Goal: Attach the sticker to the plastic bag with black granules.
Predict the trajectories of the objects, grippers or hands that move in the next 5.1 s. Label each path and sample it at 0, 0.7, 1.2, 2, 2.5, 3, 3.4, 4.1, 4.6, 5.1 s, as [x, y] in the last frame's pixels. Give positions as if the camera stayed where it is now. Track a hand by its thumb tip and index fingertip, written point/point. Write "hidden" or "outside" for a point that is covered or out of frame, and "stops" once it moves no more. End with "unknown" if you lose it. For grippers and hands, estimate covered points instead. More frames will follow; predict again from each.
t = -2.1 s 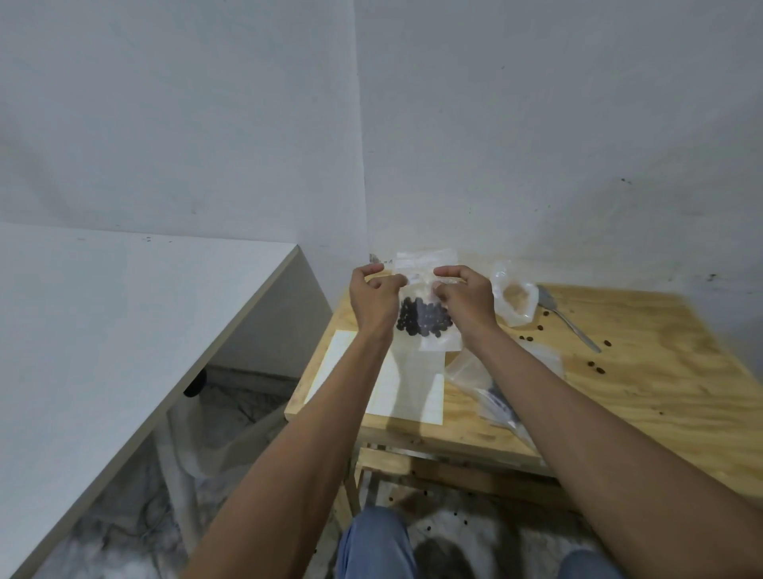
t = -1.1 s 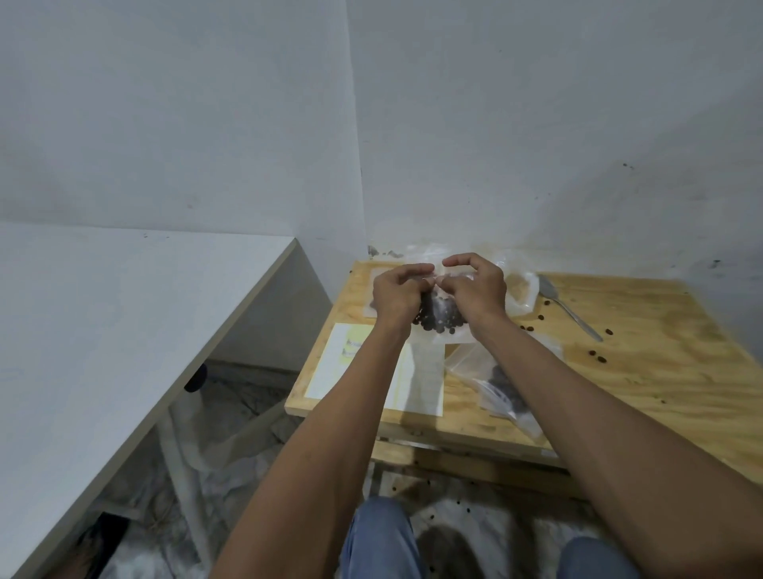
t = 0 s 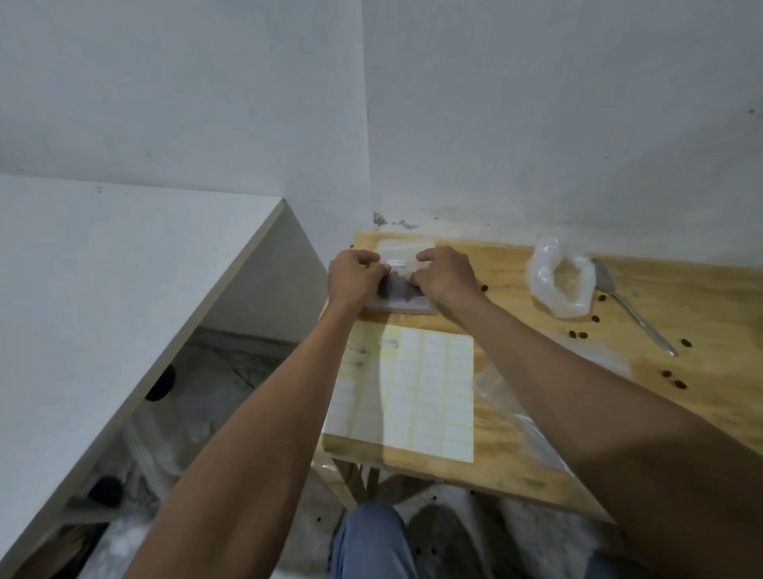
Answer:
clear zip bag of black granules: [402, 278] [418, 340] [418, 340] [418, 340] [418, 340] [418, 340] [418, 340] [418, 340] [418, 340] hidden
clear zip bag of black granules: [589, 484] [589, 484] [659, 518] [558, 348] [481, 311] [475, 319] [501, 311] [518, 318] [434, 263] [407, 272]
small white sticker: hidden hidden hidden hidden hidden hidden [459, 258] [476, 270] [422, 240] [401, 260]
left hand: [388, 265]/[378, 260] [469, 289]/[446, 292] [520, 385]/[494, 398] [443, 281]/[427, 264] [353, 348]/[333, 322] [354, 324]/[344, 310] [445, 259]/[416, 240] [466, 277]/[469, 260] [404, 248]/[404, 233] [382, 262]/[381, 258]
right hand: [410, 272]/[421, 252] [507, 288]/[508, 295] [567, 407]/[581, 393] [517, 279]/[514, 245] [471, 266]/[470, 232] [464, 279]/[463, 249] [491, 267]/[484, 238] [478, 270]/[498, 244] [434, 248]/[446, 221] [406, 267]/[421, 254]

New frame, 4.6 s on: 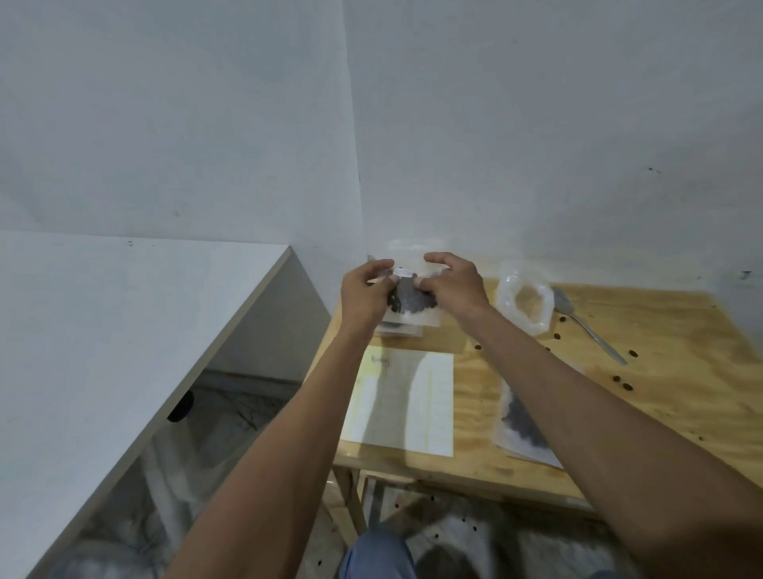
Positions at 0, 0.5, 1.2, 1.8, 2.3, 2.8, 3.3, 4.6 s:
clear zip bag of black granules: [411, 288] [394, 301] [388, 316] stops
clear zip bag of black granules: [522, 421] [522, 421] [522, 421] [564, 422] [488, 306] [442, 295] [448, 311] [447, 309]
small white sticker: [405, 273] [391, 293] hidden hidden hidden hidden hidden hidden
small white sticker: [380, 359] [380, 359] [380, 359] [380, 359] [381, 359] [381, 358] [396, 316] [438, 292]
left hand: [391, 280]/[391, 269] [375, 296]/[374, 292] [505, 334]/[482, 320] [537, 380]/[517, 376] [431, 273]/[417, 278] [378, 354]/[350, 333] [386, 313]/[365, 299] [420, 294]/[431, 280]
right hand: [415, 279]/[424, 259] [395, 299]/[408, 288] [546, 301]/[539, 307] [591, 390]/[590, 394] [493, 283]/[492, 263] [454, 280]/[449, 263] [458, 293]/[455, 279] [451, 290]/[445, 271]

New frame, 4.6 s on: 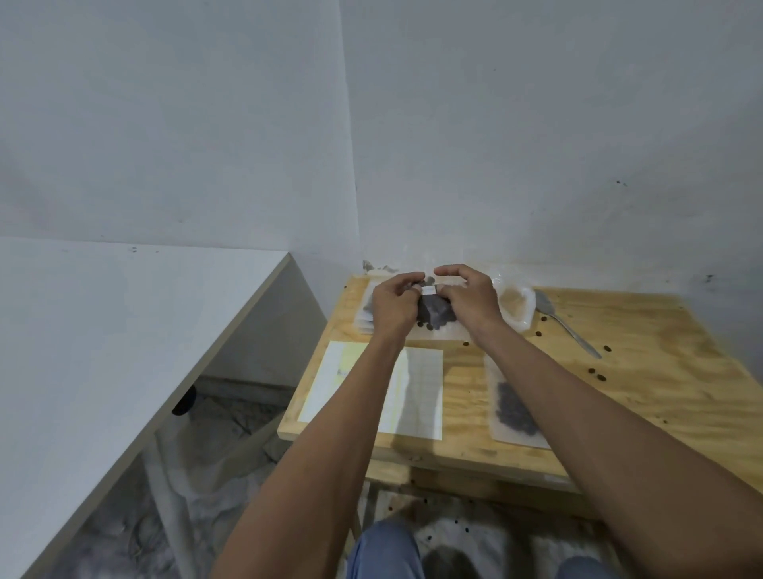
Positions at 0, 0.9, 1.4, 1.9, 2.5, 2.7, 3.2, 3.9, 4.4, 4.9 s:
clear zip bag of black granules: [435, 303] [393, 294] [376, 307] stops
clear zip bag of black granules: [514, 405] [514, 405] [514, 405] [532, 391] [427, 305] [407, 308] [417, 313] [441, 309] [443, 314] [435, 314]
small white sticker: [428, 290] [388, 287] [391, 294] [391, 294] hidden hidden hidden hidden hidden hidden
small white sticker: [346, 373] [346, 373] [346, 373] [346, 373] hidden hidden hidden [434, 298] [439, 300] [429, 309]
left hand: [411, 293]/[422, 281] [376, 289]/[378, 289] [513, 358]/[488, 356] [503, 372]/[502, 369] [341, 362]/[327, 341] [338, 370]/[319, 348] [345, 356]/[333, 340] [419, 301]/[399, 285] [426, 304]/[425, 300] [403, 307]/[399, 290]
right hand: [440, 289]/[434, 272] [406, 288]/[410, 279] [528, 335]/[533, 332] [543, 383]/[539, 375] [441, 302]/[436, 284] [420, 304]/[415, 286] [426, 312]/[423, 292] [445, 291]/[445, 284] [440, 293]/[449, 288] [443, 308]/[439, 292]

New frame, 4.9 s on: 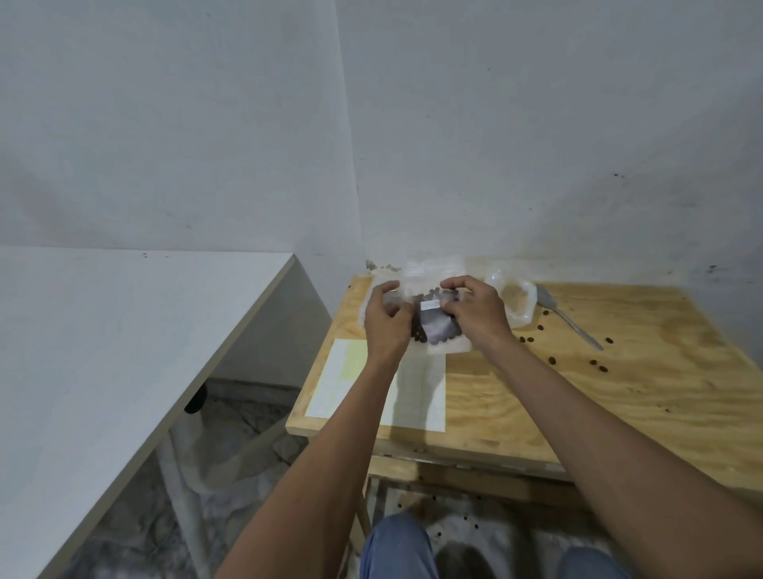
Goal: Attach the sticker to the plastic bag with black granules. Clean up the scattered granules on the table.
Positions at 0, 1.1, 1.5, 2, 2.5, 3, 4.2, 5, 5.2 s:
clear zip bag of black granules: [436, 309] [389, 293] stops
small white sticker: [430, 304] [391, 286] stops
handful of loose black granules: hidden hidden [471, 335] [489, 340] [482, 339] [471, 334] [454, 310] [508, 283] [537, 292]
left hand: [405, 303]/[401, 287] [374, 317]/[367, 292] [446, 335]/[438, 309] [490, 373]/[447, 328] [495, 374]/[445, 322] [499, 385]/[445, 322] stops
right hand: [444, 304]/[440, 288] [405, 286]/[407, 273] [464, 292]/[457, 291] [485, 342]/[495, 333] [484, 332]/[489, 337] [468, 331]/[471, 334] [453, 309]/[459, 305] [510, 281]/[507, 284] [533, 290]/[533, 295]

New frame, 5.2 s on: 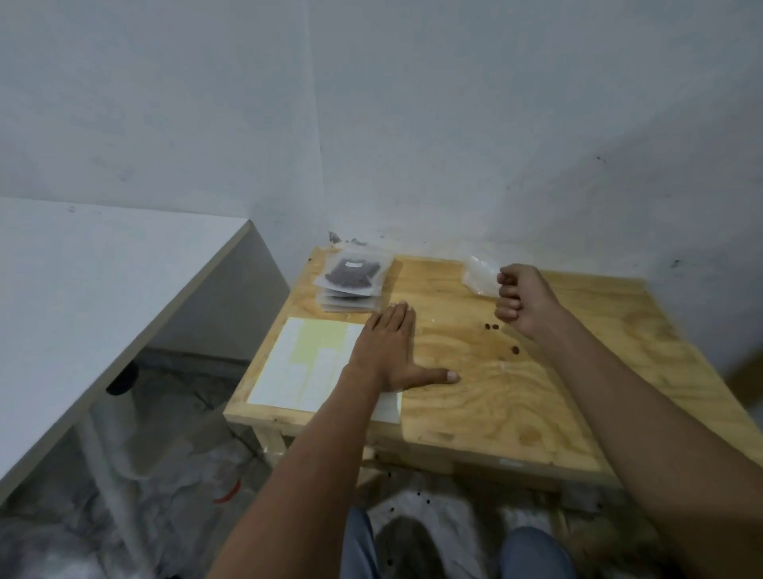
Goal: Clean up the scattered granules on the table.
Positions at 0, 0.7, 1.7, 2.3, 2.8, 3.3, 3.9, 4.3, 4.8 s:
handful of loose black granules: [507, 279] [490, 325] [494, 329] [538, 314] [516, 355] [543, 324] [508, 314] [523, 300] [614, 328]
left hand: [454, 375]/[409, 303] [500, 374]/[446, 302] [499, 374]/[447, 304] [499, 364]/[447, 304] [488, 360]/[448, 306] [487, 359]/[448, 306] [487, 358]/[448, 306] [489, 358]/[449, 307] [492, 361]/[457, 308]
right hand: [502, 276]/[502, 281] [489, 323]/[490, 325] [487, 327]/[497, 328] [536, 308]/[527, 304] [510, 351]/[516, 351] [543, 320]/[533, 325] [505, 313]/[509, 310] [522, 299]/[520, 319] [608, 316]/[594, 309]

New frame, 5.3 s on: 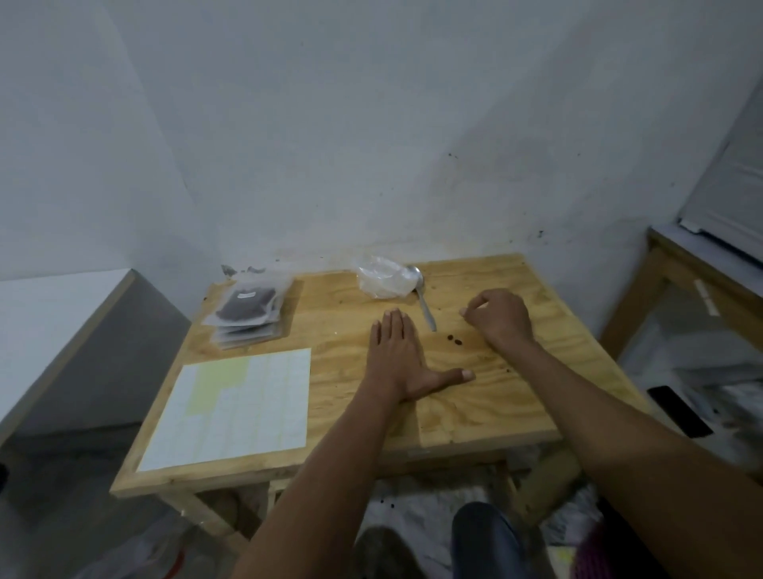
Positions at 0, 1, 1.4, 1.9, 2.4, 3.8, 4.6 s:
handful of loose black granules: [467, 313] [492, 308] [454, 338] [498, 308] [451, 336] hidden hidden
left hand: [470, 373]/[403, 310] [470, 370]/[403, 311] [469, 371]/[403, 312] [469, 371]/[402, 312] [468, 371]/[402, 312] [431, 339]/[370, 299] [430, 339]/[370, 299]
right hand: [462, 308]/[469, 314] [486, 291]/[481, 294] [452, 341]/[461, 341] [490, 296]/[492, 297] [450, 332]/[458, 336] [415, 298]/[414, 293] [418, 279]/[421, 288]

